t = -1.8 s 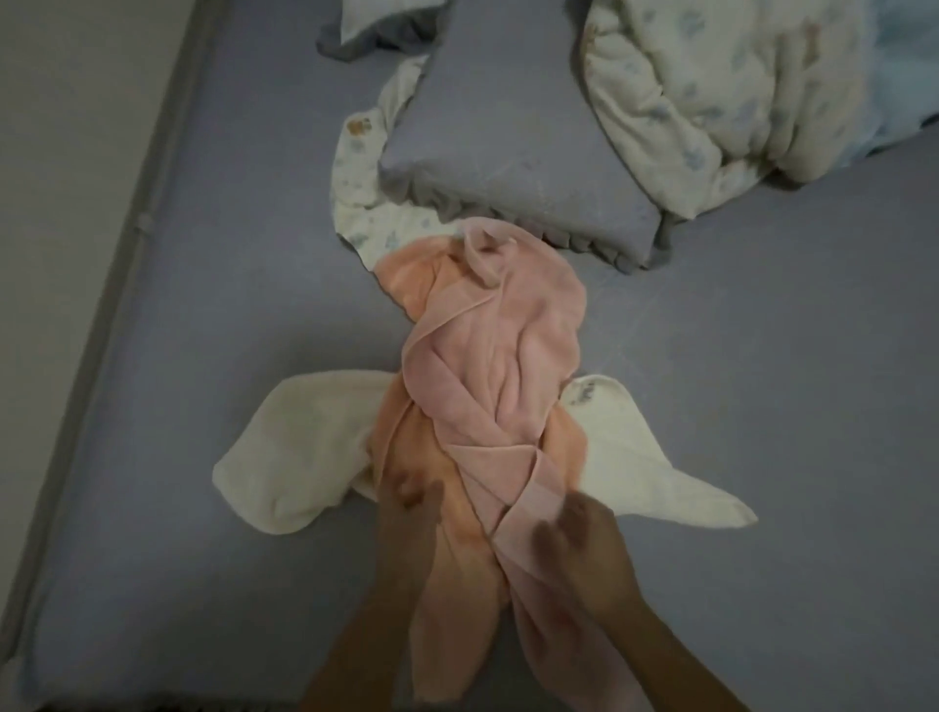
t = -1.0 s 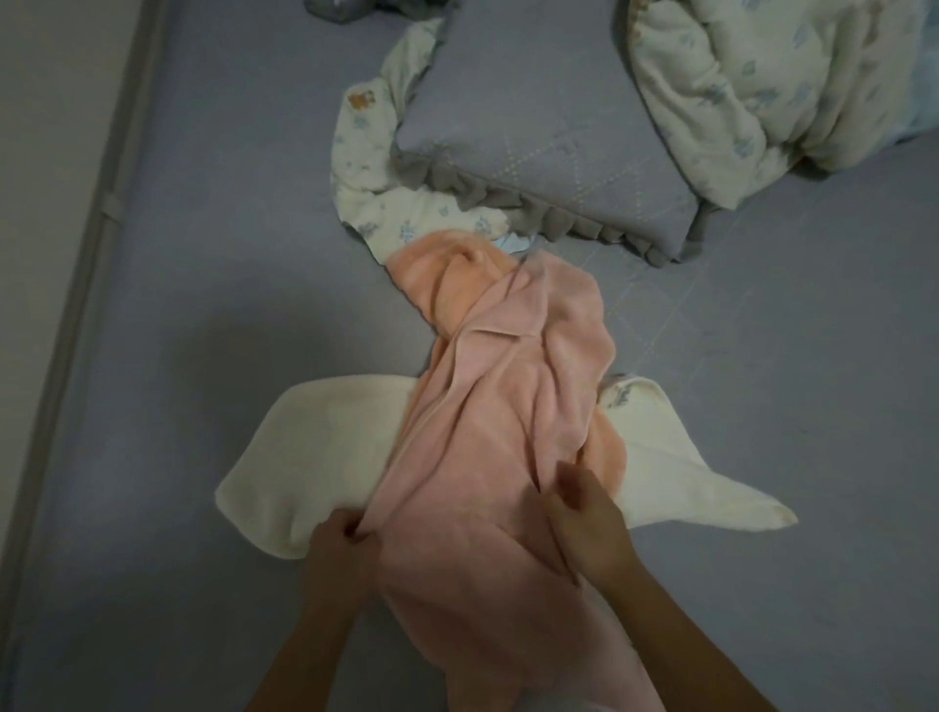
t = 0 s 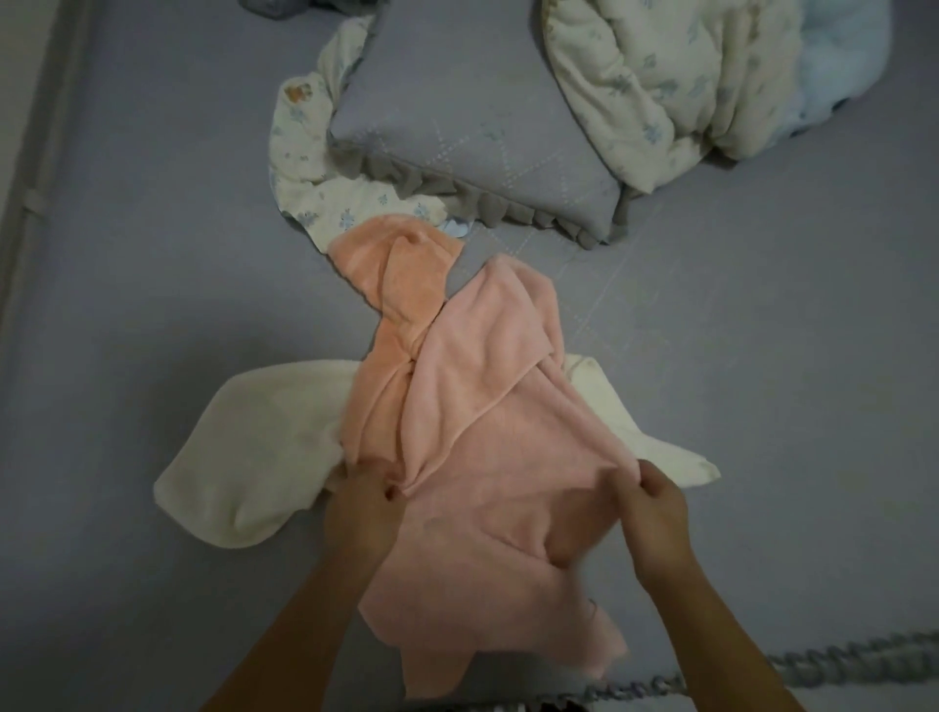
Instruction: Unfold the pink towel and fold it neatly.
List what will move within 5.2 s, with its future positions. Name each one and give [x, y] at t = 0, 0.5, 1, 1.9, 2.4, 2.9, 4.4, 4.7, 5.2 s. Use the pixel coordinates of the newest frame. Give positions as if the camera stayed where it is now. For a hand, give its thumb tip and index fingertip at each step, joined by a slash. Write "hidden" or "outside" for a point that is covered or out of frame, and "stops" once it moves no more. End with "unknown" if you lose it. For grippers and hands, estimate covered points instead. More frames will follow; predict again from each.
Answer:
pink towel: [496, 470] [578, 479] [572, 456] [596, 430] [588, 399] [594, 399] [558, 513] [553, 517] [588, 533]
left hand: [392, 494]/[400, 474] [572, 401]/[543, 370] [489, 343]/[494, 340] [537, 289]/[523, 293] [524, 290]/[523, 302] [556, 250]/[534, 245] [426, 576]/[419, 551] [439, 560]/[426, 544] [489, 609]/[481, 608]
right hand: [610, 476]/[616, 497] [638, 500]/[653, 504] [631, 355]/[629, 358] [713, 308]/[711, 314] [707, 326]/[711, 322] [720, 292]/[724, 289] [635, 636]/[634, 623] [628, 587]/[625, 592] [709, 570]/[686, 553]

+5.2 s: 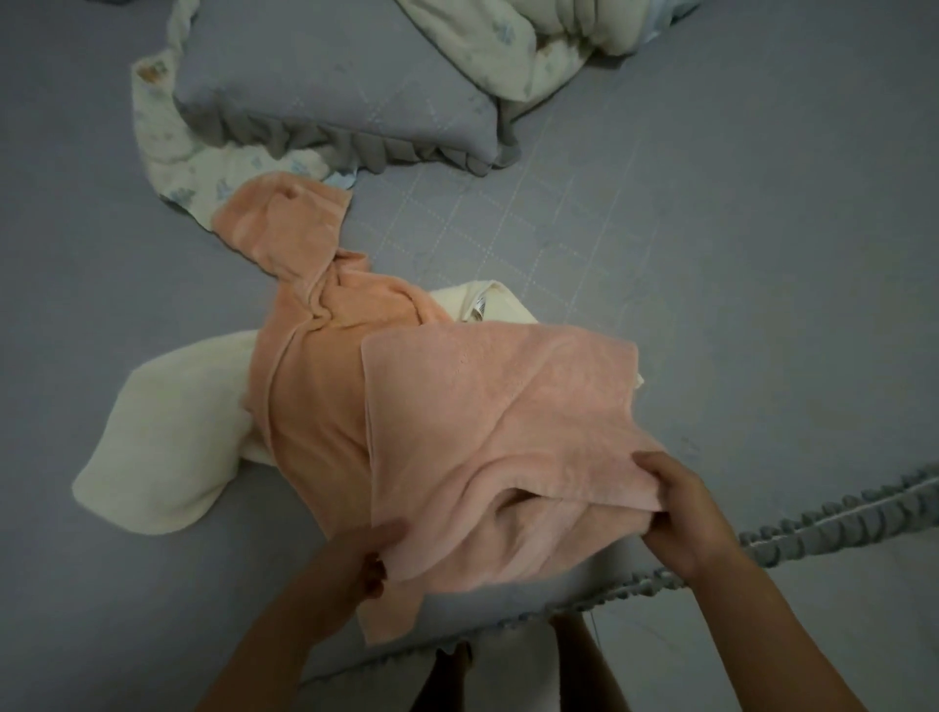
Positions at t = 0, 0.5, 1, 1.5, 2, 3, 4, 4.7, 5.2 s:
pink towel: [506, 448] [576, 208] [594, 307] [619, 294] [602, 329] [606, 341] [606, 313] [651, 339] [625, 384]
left hand: [409, 536]/[414, 543] [405, 164]/[417, 160] [508, 371]/[506, 374] [518, 393]/[519, 393] [547, 441]/[539, 449] [459, 273]/[439, 283] [465, 233]/[459, 249] [528, 408]/[529, 401] [526, 407]/[503, 415]
right hand: [627, 458]/[609, 449] [740, 164]/[743, 157] [716, 323]/[730, 327] [785, 279]/[786, 297] [736, 350]/[748, 361] [690, 273]/[710, 268] [690, 199]/[689, 214] [803, 328]/[793, 331] [729, 354]/[740, 351]

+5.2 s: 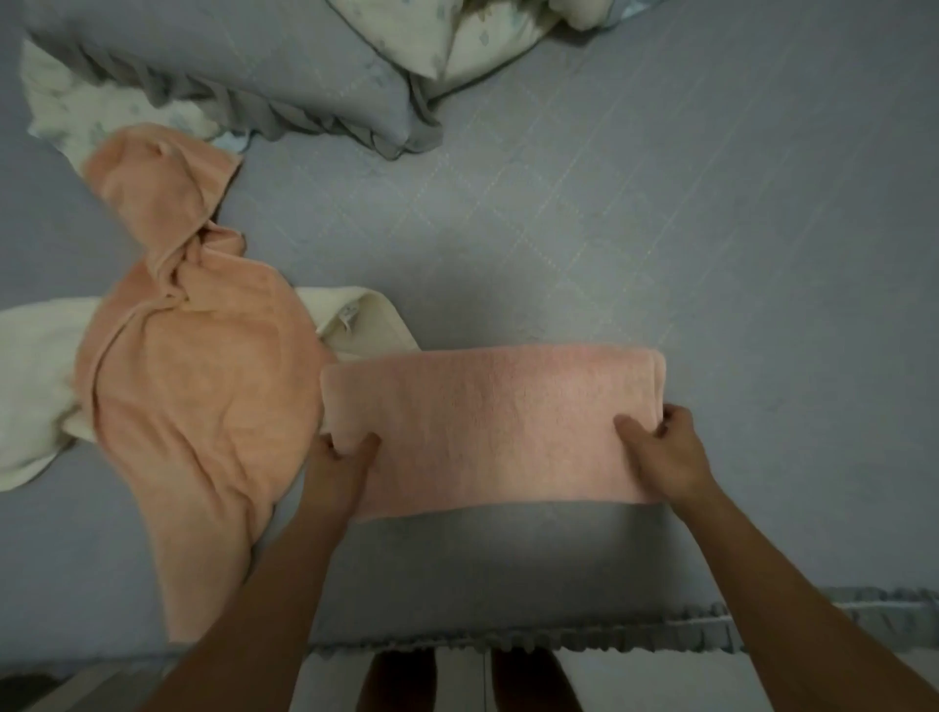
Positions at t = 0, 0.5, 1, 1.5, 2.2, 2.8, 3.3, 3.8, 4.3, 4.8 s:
pink towel: [496, 429] [516, 442] [544, 413] [540, 437] [541, 443] [549, 433] [554, 424] [557, 421] [569, 420] [550, 454]
left hand: [373, 434]/[357, 435] [383, 467]/[378, 451] [429, 520]/[428, 504] [436, 551]/[432, 534] [405, 528]/[427, 479] [458, 449]/[463, 422] [472, 452]/[460, 436] [493, 436]/[511, 435] [540, 460]/[530, 402] [518, 462]/[493, 432]
right hand: [621, 418]/[646, 414] [654, 424]/[680, 434] [608, 396]/[606, 394] [514, 570]/[520, 560] [557, 578]/[559, 546] [511, 537]/[543, 468] [566, 476]/[568, 445] [539, 520]/[548, 449] [634, 475]/[674, 480] [590, 501]/[618, 488]

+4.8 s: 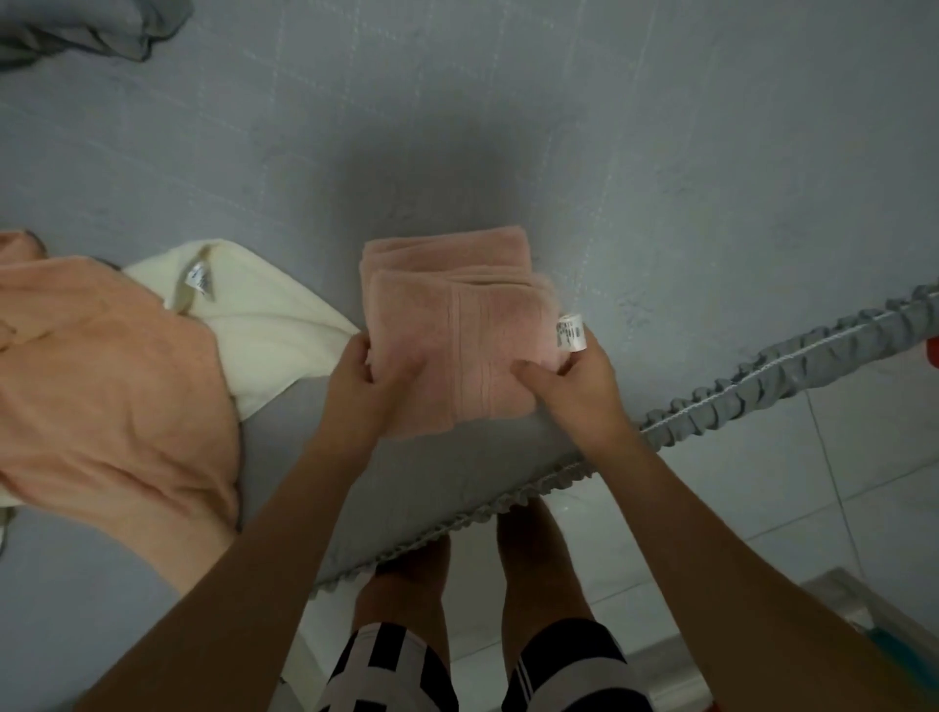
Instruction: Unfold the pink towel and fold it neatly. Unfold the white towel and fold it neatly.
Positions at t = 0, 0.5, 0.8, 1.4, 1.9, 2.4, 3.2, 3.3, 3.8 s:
pink towel: [461, 335] [440, 323] [442, 323] [461, 332] [355, 116] [349, 128] [357, 131] stops
white towel: [264, 320] [264, 320] [264, 320] [264, 320] [264, 320] [264, 320] [264, 320] [246, 333] [12, 465]
orange towel: [110, 389] [110, 389] [110, 389] [110, 389] [110, 389] [110, 389] [110, 389] [85, 390] [55, 375]
left hand: [423, 358]/[398, 336] [421, 365]/[401, 348] [382, 328]/[381, 355] [389, 333]/[407, 363] [275, 145]/[277, 167] [338, 159]/[288, 113] [198, 342]/[137, 277] [165, 349]/[89, 286] outside
right hand: [515, 364]/[537, 340] [496, 285]/[504, 264] [491, 268]/[508, 265] [524, 292]/[525, 307] [438, 68]/[451, 90] [391, 130]/[398, 54] [407, 334]/[435, 298] [362, 353]/[381, 328] [92, 431]/[114, 415]

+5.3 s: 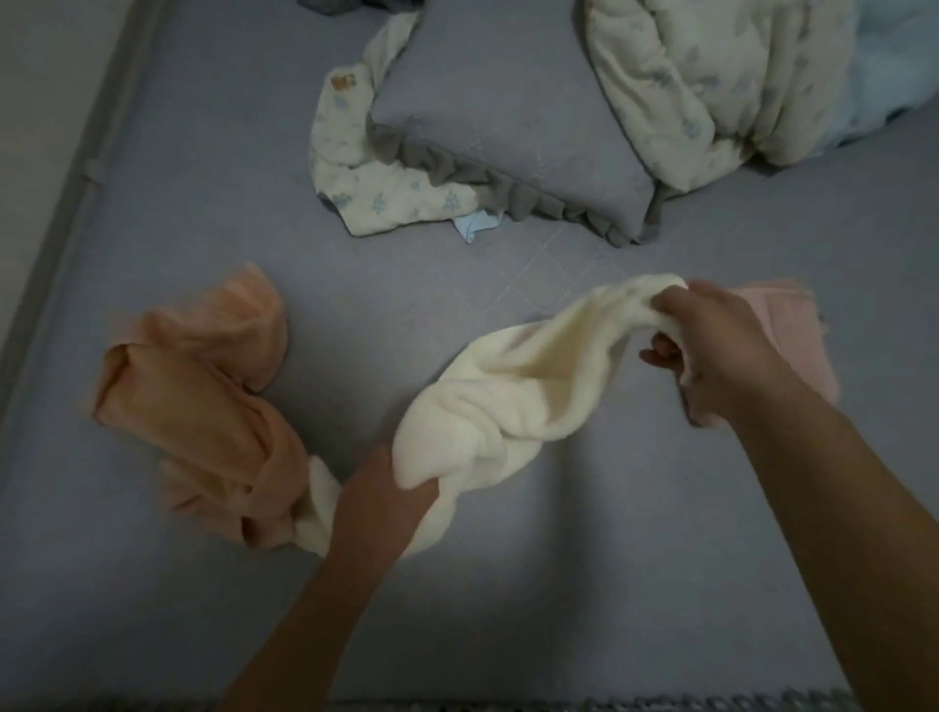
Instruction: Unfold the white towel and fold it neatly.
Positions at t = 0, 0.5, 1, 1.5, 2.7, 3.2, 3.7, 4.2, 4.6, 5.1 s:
white towel: [484, 411] [538, 453] [537, 472] [527, 472] [463, 445] [465, 428] [484, 397] [489, 414] [486, 443] [477, 487]
left hand: [439, 478]/[410, 464] [512, 550]/[482, 525] [425, 572]/[426, 568] [425, 569]/[415, 544] [391, 363]/[389, 370] [357, 305]/[352, 322] [402, 316]/[376, 311] [483, 543]/[450, 563] [458, 586]/[472, 576] [316, 617]/[325, 630]
right hand: [653, 295]/[648, 292] [569, 527]/[561, 533] [629, 528]/[616, 538] [535, 543]/[564, 504] [560, 381]/[559, 389] [546, 318]/[561, 316] [587, 289]/[588, 310] [556, 517]/[540, 525] [528, 560]/[496, 576] [588, 648]/[591, 629]

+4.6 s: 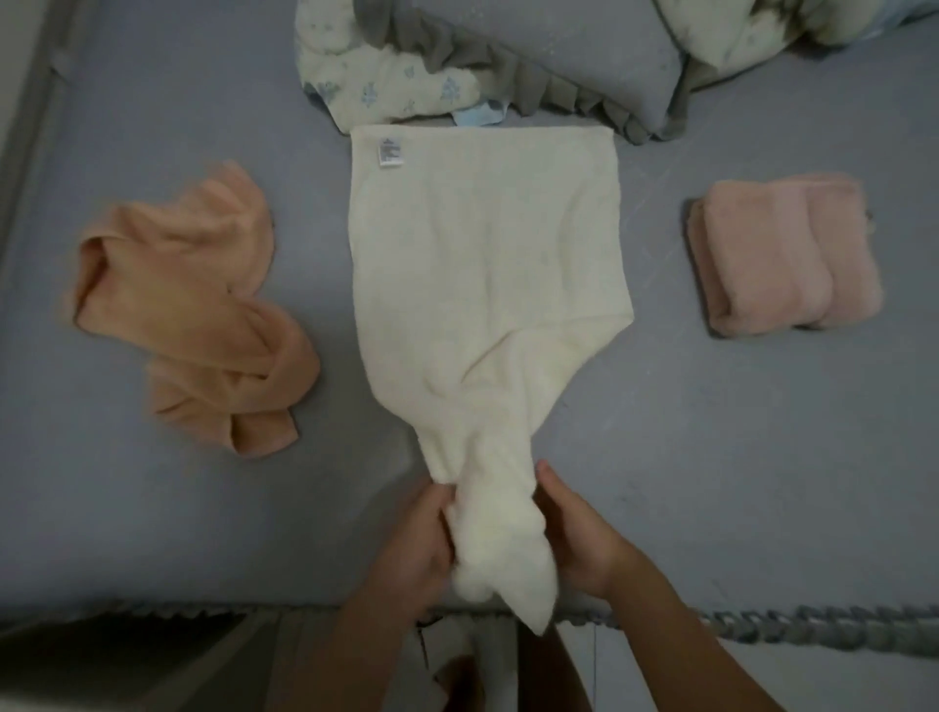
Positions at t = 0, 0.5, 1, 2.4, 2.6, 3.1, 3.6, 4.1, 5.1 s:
white towel: [484, 345] [474, 392] [476, 416] [482, 276] [484, 279] [483, 277] [480, 265] [489, 333] [477, 310]
left hand: [452, 492]/[468, 484] [306, 522]/[317, 536] [378, 651]/[372, 645] [357, 177]/[356, 157] [373, 170]/[370, 167] [367, 195]/[346, 194] [380, 295]/[348, 293] [381, 439]/[369, 433] [361, 298]/[338, 321]
right hand: [527, 465]/[494, 485] [590, 555]/[594, 540] [587, 633]/[595, 586] [625, 141]/[605, 155] [590, 153]/[580, 172] [595, 212]/[606, 219] [603, 269]/[625, 282] [621, 374]/[625, 372] [599, 271]/[613, 284]

